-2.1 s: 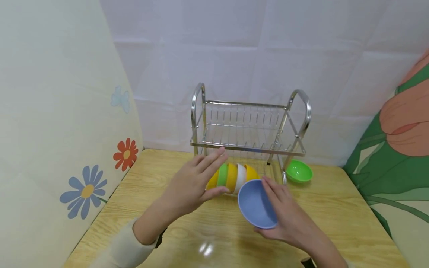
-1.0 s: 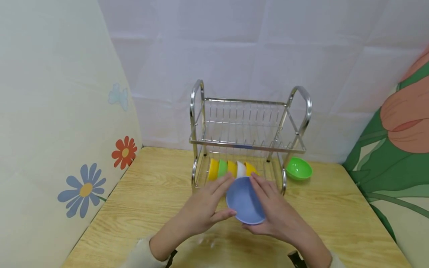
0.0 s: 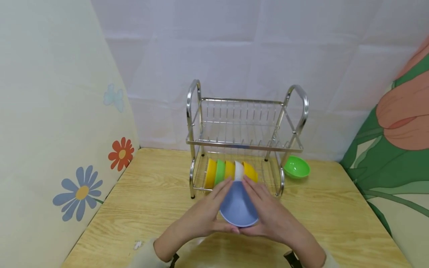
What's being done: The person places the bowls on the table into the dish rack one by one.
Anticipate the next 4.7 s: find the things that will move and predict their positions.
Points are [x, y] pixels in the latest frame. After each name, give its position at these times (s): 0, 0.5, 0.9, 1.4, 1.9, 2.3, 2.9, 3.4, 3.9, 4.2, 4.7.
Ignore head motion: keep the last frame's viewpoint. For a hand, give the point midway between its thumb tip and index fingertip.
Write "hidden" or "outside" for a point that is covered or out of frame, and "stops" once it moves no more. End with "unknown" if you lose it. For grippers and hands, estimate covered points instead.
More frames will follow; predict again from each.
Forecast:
blue plastic bowl: [239, 204] [236, 201] [236, 198] [240, 199] [242, 200] [242, 201] [251, 200] [258, 198] [265, 195] [267, 191] [268, 185]
left hand: [238, 207] [234, 205] [233, 202] [237, 203] [240, 205] [242, 207] [240, 205] [233, 195] [225, 180] [218, 170] [210, 152]
right hand: [241, 207] [244, 204] [254, 187] [254, 186] [253, 185] [251, 186] [257, 183] [262, 181] [268, 178] [269, 174] [271, 169]

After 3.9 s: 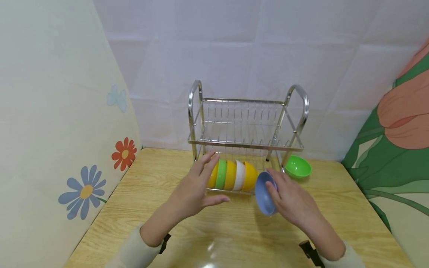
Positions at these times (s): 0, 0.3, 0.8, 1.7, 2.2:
blue plastic bowl: [266, 194] [268, 190] [269, 184] [268, 180] hidden
left hand: [226, 179] [219, 169] [211, 151] [201, 112] unknown
right hand: [269, 177] [270, 173] [272, 168] [269, 164] unknown

